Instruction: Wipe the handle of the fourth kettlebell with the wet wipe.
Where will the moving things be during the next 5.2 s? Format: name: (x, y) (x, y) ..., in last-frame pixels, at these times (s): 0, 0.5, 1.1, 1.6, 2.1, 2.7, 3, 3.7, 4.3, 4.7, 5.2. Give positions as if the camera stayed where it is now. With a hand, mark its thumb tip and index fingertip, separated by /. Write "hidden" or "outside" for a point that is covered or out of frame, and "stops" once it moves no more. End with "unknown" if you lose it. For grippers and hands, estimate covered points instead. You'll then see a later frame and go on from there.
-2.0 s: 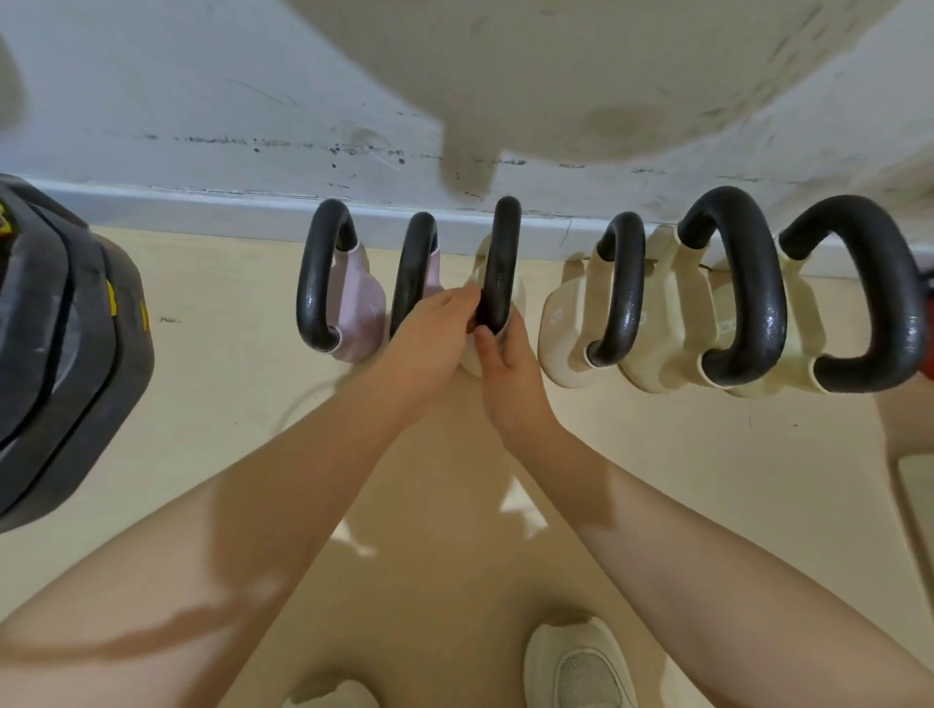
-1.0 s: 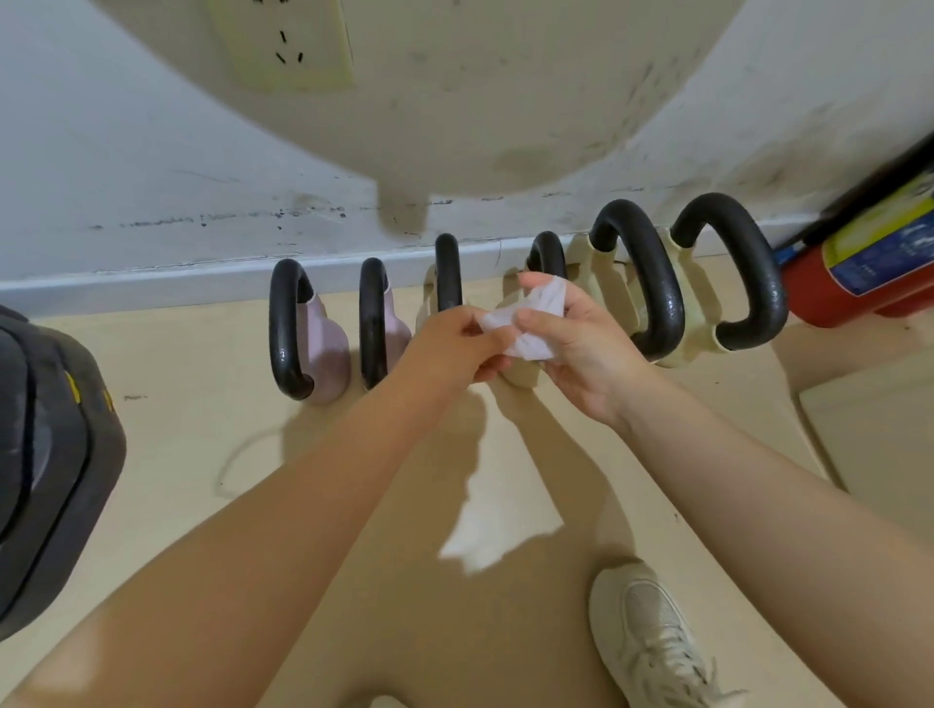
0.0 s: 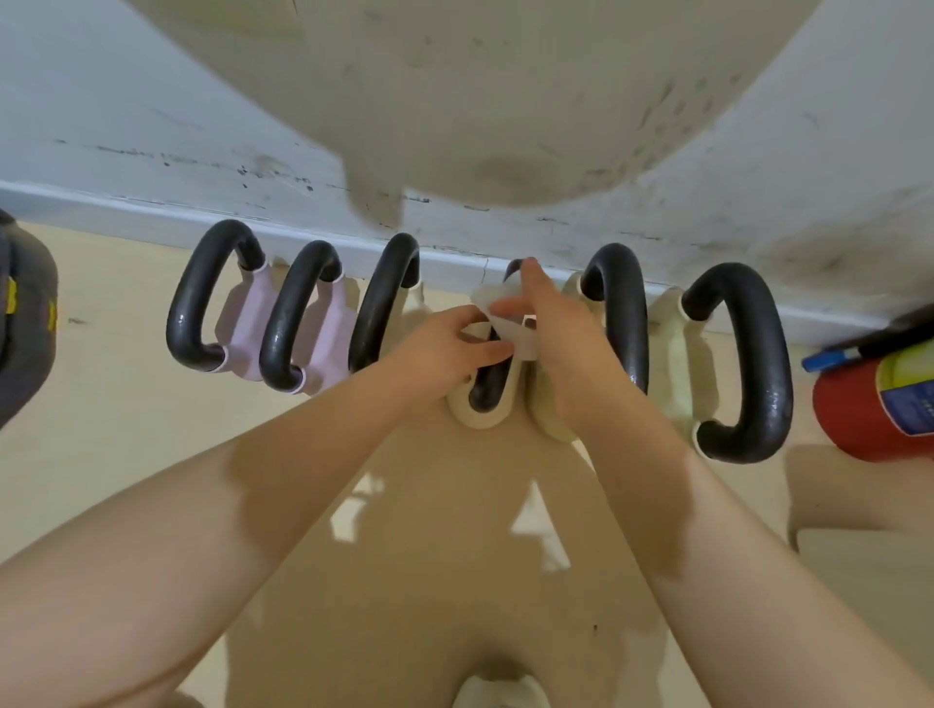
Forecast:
white wet wipe: (506, 321) (512, 278) (513, 255) (476, 273) (462, 331) (445, 400) (462, 384) (505, 344) (498, 375) (498, 294) (498, 270)
left hand: (516, 342)/(510, 317) (516, 346)/(516, 320) (511, 345)/(508, 322) (511, 347)/(513, 329) (476, 342)/(486, 362) (423, 299)/(448, 282) (468, 309)/(471, 272) (461, 390)/(482, 395) (460, 373)/(490, 360) (465, 395)/(498, 370) (490, 387)/(490, 363)
right hand: (520, 278)/(494, 314) (500, 280)/(490, 302) (517, 253)/(505, 261) (484, 269)/(499, 289) (464, 291)/(514, 328) (471, 391)/(471, 380) (469, 369)/(469, 318) (478, 365)/(487, 364) (466, 385)/(533, 340) (492, 296)/(503, 262) (502, 280)/(507, 243)

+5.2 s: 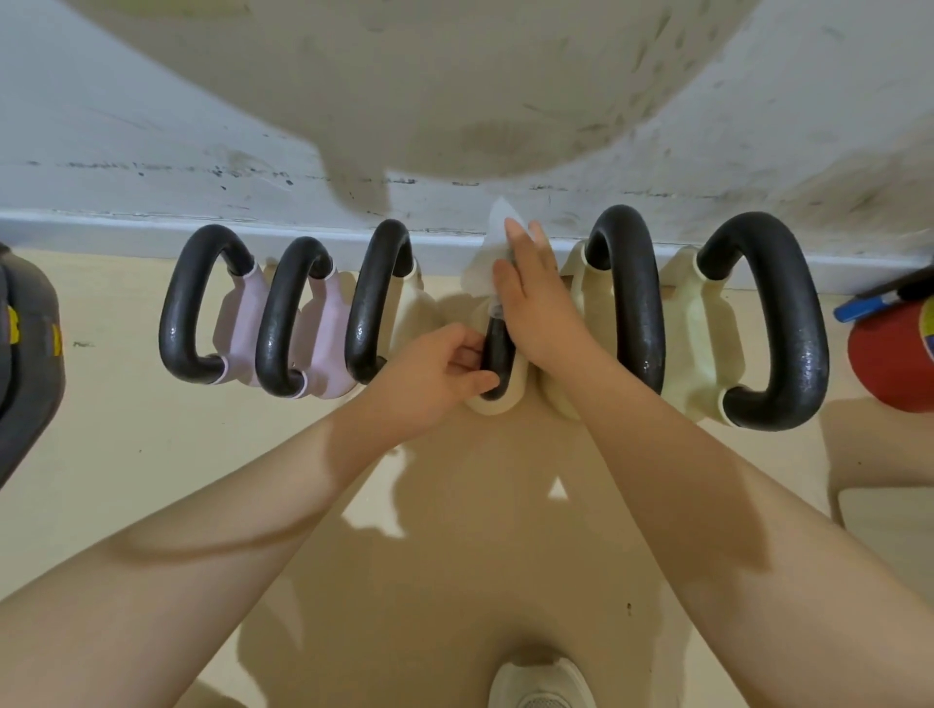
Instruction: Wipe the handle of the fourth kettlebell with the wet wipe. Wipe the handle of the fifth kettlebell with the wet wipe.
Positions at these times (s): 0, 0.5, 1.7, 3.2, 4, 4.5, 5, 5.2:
white wet wipe: (493, 248) (490, 336) (733, 259) (606, 238) (616, 221) (635, 294) (635, 402) (641, 324)
left hand: (495, 374)/(494, 348) (493, 371)/(495, 368) (656, 322)/(624, 283) (654, 330)/(623, 310) (649, 329)/(588, 298) (639, 324)/(599, 311) (543, 323)/(582, 345) (551, 357)/(597, 372)
right hand: (498, 258)/(501, 218) (481, 336)/(490, 324) (720, 247)/(700, 255) (605, 222)/(593, 243) (607, 197)/(589, 208) (626, 296)/(605, 310) (600, 395)/(620, 368) (610, 377)/(643, 310)

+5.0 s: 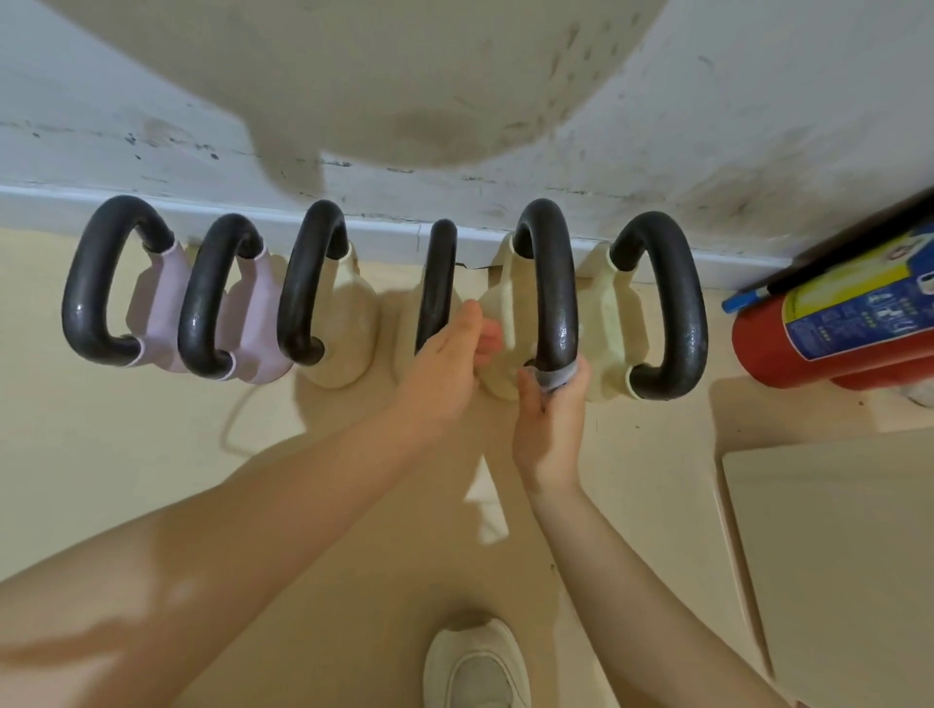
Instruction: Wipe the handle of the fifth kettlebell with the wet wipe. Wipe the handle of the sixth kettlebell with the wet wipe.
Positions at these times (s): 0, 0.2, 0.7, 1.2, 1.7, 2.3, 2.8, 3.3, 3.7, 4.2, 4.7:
white wet wipe: (555, 377) (559, 306) hidden hidden hidden (555, 234) (556, 276) (545, 386) (822, 333) (685, 294) (689, 320)
left hand: (472, 303)/(508, 325) (480, 336)/(523, 351) (450, 327)/(499, 346) (576, 326)/(562, 304) (578, 334)/(565, 319) (583, 329)/(555, 342) (525, 291)/(542, 323) (504, 279)/(527, 321) (669, 297)/(688, 253) (699, 315)/(677, 300) (694, 316)/(675, 303)
right hand: (525, 371)/(542, 346) (533, 353)/(561, 294) (535, 384)/(544, 367) (540, 253)/(534, 276) (517, 259)/(547, 259) (551, 212)/(535, 250) (548, 266)/(535, 294) (518, 382)/(531, 350) (820, 346)/(779, 320) (700, 293)/(661, 303) (696, 322)/(664, 323)

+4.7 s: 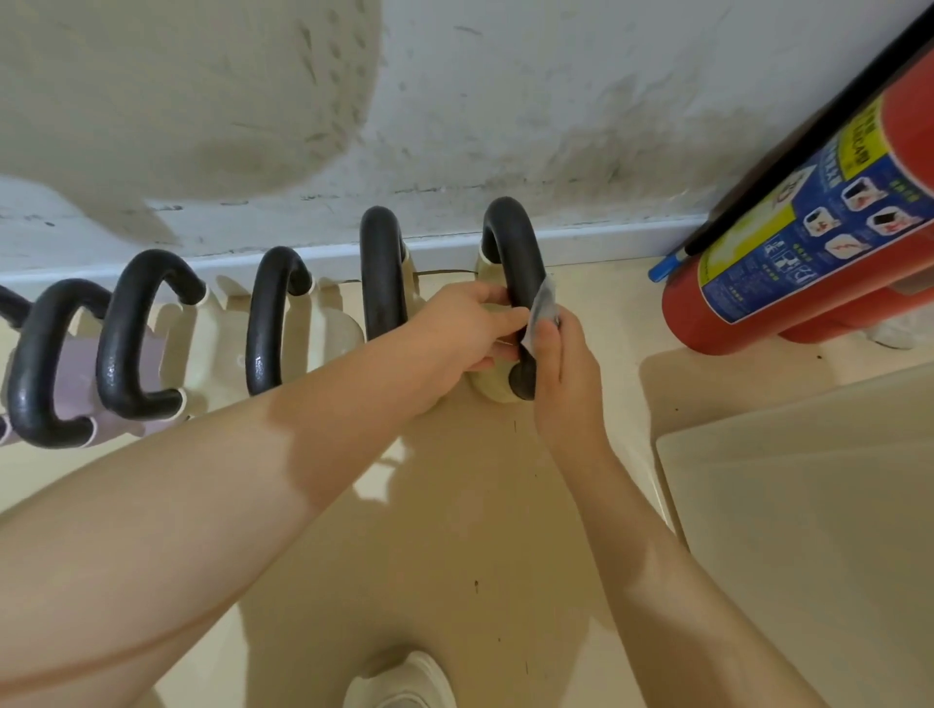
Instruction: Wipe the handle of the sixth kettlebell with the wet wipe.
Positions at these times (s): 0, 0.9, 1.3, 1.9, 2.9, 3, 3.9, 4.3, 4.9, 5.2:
white wet wipe: (541, 311) hidden hidden (541, 312) (490, 230) (493, 229) (519, 229) (539, 299) (544, 395) (622, 387)
left hand: (535, 308)/(529, 294) (453, 245)/(461, 273) (462, 284)/(473, 295) (487, 348)/(497, 337) (557, 337)/(528, 309) (552, 349)/(526, 319) (554, 334)/(540, 324) (502, 374)/(459, 303) (474, 410)/(486, 361) (519, 427)/(509, 392)
right hand: (544, 313)/(523, 317) (530, 365)/(534, 355) (509, 311)/(516, 313) (521, 316)/(506, 341) (480, 219)/(468, 232) (475, 249)/(480, 264) (506, 226)/(518, 214) (505, 305)/(535, 310) (512, 381)/(542, 354) (624, 395)/(632, 360)

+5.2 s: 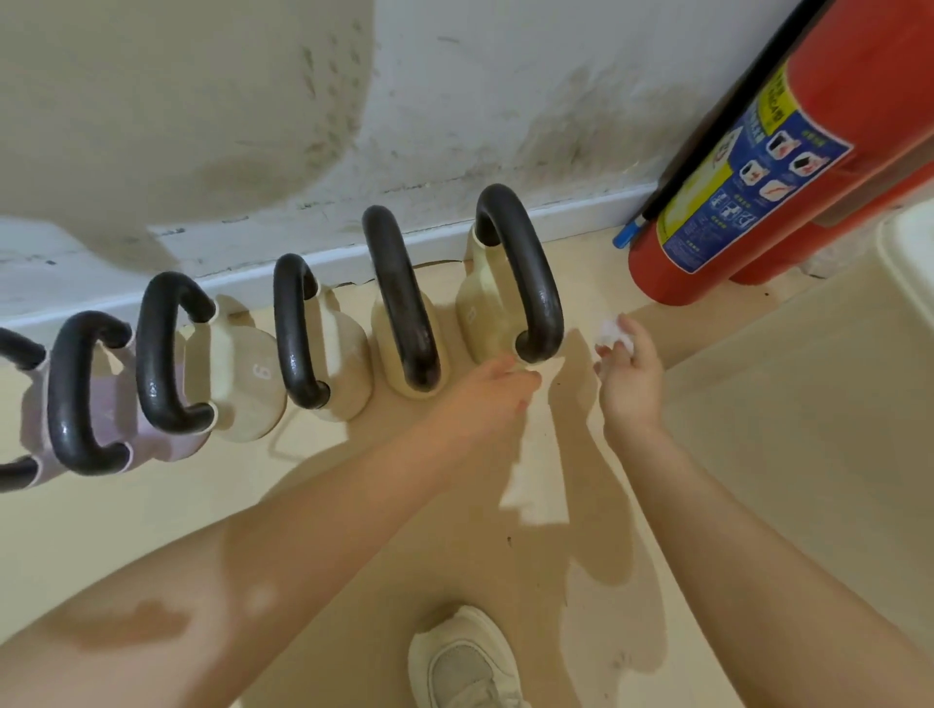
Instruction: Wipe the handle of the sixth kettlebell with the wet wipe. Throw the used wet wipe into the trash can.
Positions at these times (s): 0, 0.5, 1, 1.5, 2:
white wet wipe: (613, 337) (587, 313) outside outside hidden
left hand: (540, 374)/(521, 351) (549, 280)/(578, 294) (930, 311)/outside outside outside
right hand: (616, 343)/(617, 313) (607, 286)/(581, 315) outside unknown

